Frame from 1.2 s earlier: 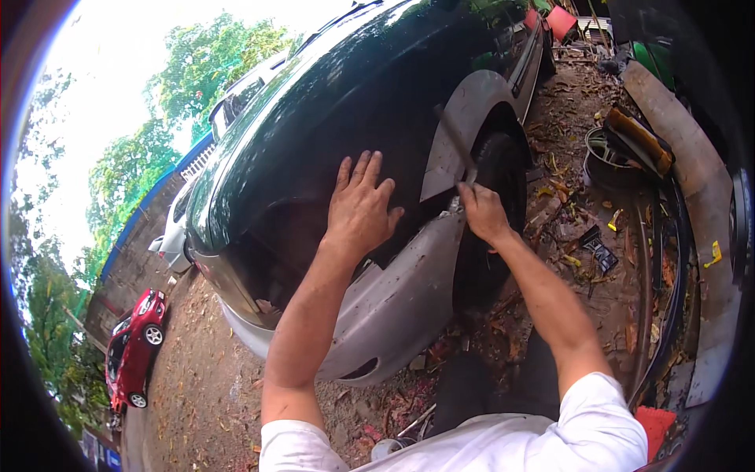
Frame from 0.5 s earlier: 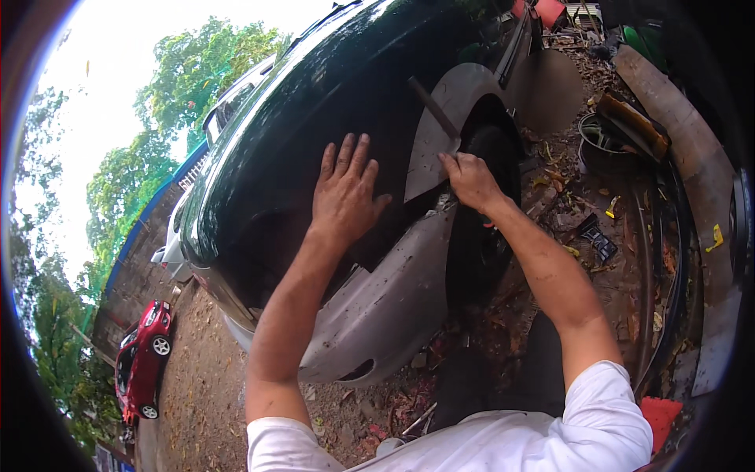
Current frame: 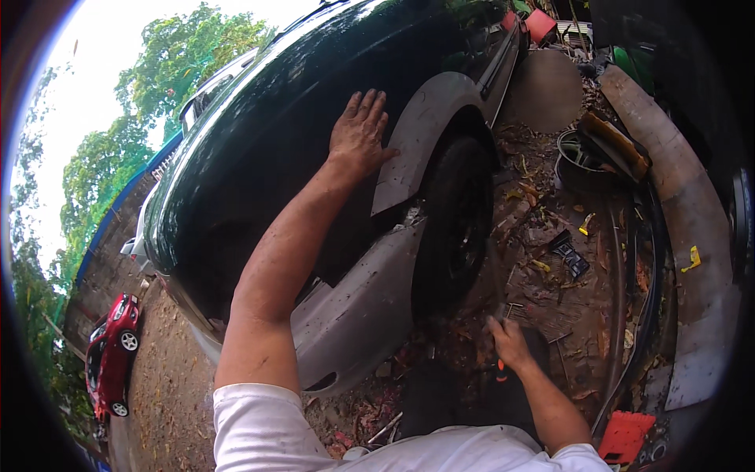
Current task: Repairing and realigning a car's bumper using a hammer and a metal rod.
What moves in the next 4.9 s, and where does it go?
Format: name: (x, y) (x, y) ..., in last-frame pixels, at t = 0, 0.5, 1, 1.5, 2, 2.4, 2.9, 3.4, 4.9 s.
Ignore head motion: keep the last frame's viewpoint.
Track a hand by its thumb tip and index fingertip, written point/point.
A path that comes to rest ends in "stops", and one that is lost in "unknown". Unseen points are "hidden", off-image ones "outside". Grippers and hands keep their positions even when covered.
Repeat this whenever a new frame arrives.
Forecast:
bent metal rod with orange and black handle: (506, 314) (550, 370) (524, 284) (446, 189) (426, 193) (418, 200) (420, 201) (423, 186) (423, 156)
left hand: (398, 150)/(388, 110) (426, 139)/(410, 102) unknown
right hand: (489, 320)/(486, 334) (544, 371)/(536, 368) (504, 306)/(499, 298) (443, 199)/(433, 219) (420, 193)/(423, 218) (414, 198)/(415, 224) (418, 198)/(418, 224) (419, 185)/(426, 211) (424, 148)/(419, 174)

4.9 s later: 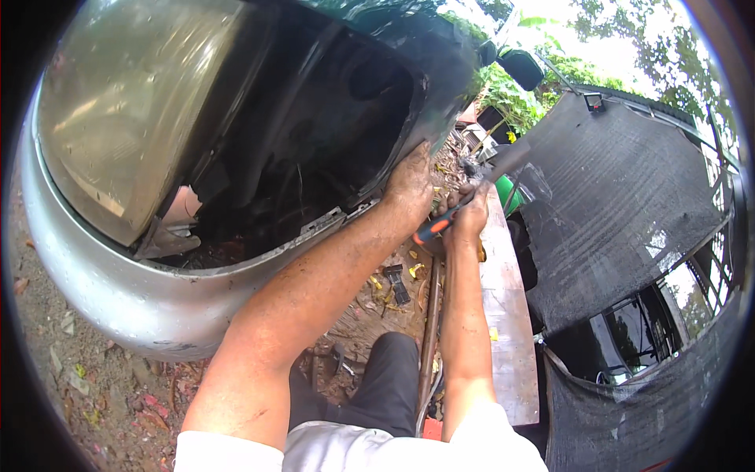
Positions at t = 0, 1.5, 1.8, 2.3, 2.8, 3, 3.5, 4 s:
bent metal rod with orange and black handle: (481, 186) (449, 255) (446, 231) (439, 195) (444, 198) (450, 205) (450, 198) (438, 179)
left hand: (422, 196)/(423, 171) (440, 161)/(446, 136) unknown
right hand: (488, 184)/(463, 190) (432, 252)/(435, 247) (435, 233)/(420, 234) (433, 204)/(412, 206) (440, 195)/(419, 201) (438, 200)/(416, 206) (442, 191)/(420, 198) (430, 179)/(415, 194)

